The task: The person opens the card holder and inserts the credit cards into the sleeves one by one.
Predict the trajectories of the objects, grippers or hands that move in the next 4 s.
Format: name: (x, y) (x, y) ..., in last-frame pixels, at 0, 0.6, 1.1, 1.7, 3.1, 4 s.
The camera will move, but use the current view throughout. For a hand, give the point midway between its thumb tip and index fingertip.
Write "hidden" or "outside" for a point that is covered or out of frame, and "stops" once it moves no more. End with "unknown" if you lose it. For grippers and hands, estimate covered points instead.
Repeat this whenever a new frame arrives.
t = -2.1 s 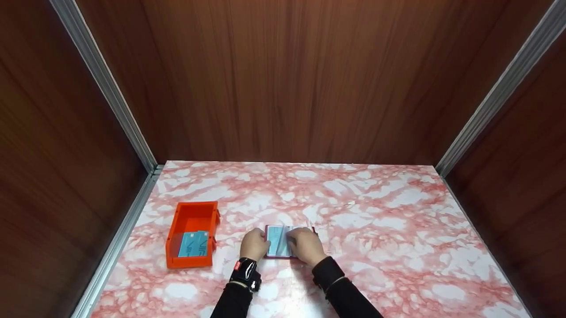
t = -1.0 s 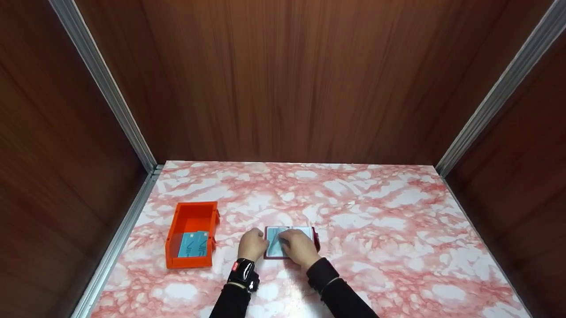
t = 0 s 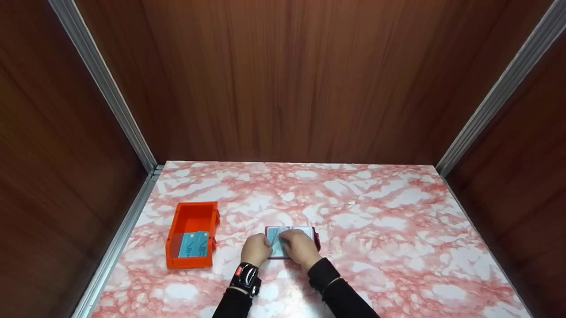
left hand: (273, 246) (272, 245) (272, 245) (272, 245) (236, 213) (201, 213)
right hand: (287, 236) (298, 228) (307, 227) (311, 230) stops

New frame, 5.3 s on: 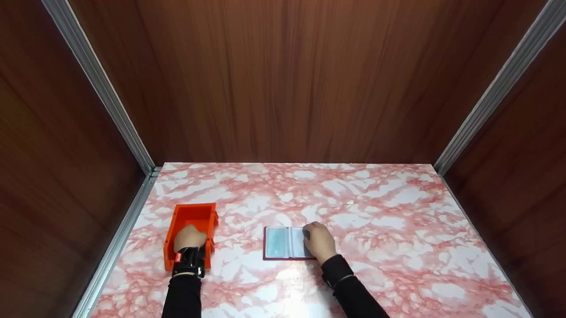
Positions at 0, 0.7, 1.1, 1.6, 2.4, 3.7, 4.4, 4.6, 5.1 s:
teal credit card: hidden hidden hidden hidden (201, 236) (192, 225) (195, 211) (198, 208) (221, 211)
left hand: (206, 235) (206, 231) (205, 230) (206, 234) (203, 234) (191, 217) (190, 199) (194, 197) (217, 198)

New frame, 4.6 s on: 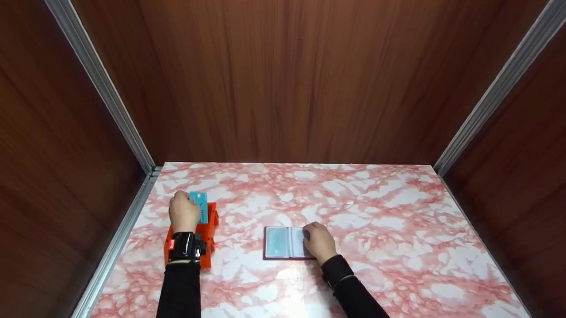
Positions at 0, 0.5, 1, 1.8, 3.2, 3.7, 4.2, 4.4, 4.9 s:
teal credit card: (199, 208) (221, 210) (247, 219) (279, 234) (290, 234) (297, 231) (296, 234) stops
left hand: (195, 196) (218, 198) (244, 208) (275, 222) (283, 223) (271, 224) (267, 232) stops
right hand: (309, 232) (308, 231) (306, 224) (300, 224) (301, 227) (308, 225) (307, 226) stops

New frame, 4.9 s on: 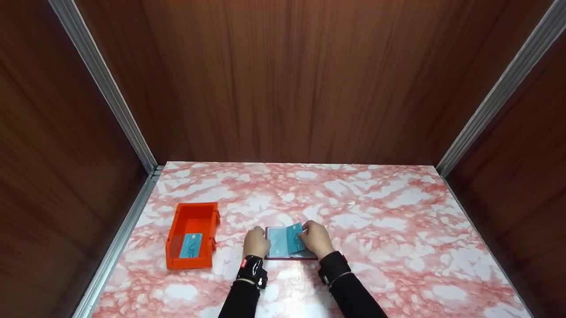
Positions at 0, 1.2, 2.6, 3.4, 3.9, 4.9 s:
teal credit card: (295, 238) (293, 239) (283, 242) (279, 242) stops
right hand: (306, 229) (305, 231) (295, 235) (292, 235) (293, 234) (306, 228)

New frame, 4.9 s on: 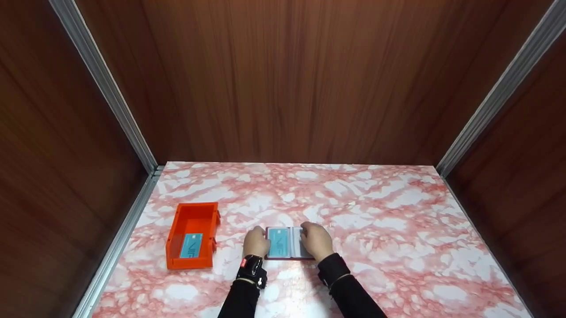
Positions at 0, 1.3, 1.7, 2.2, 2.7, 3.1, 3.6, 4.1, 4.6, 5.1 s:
right hand: (306, 228) (309, 230) (308, 232) (307, 232) (303, 231) (301, 232) (295, 233) stops

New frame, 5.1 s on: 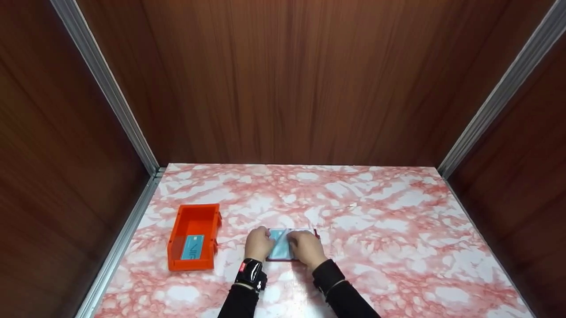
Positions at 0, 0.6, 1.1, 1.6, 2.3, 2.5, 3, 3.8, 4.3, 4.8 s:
left hand: (275, 236) (278, 246) (275, 245) (274, 244) (274, 244) (274, 244) (274, 243) (270, 233) (248, 213) (226, 208)
right hand: (294, 237) (294, 237) (294, 235) (301, 230) (309, 234) stops

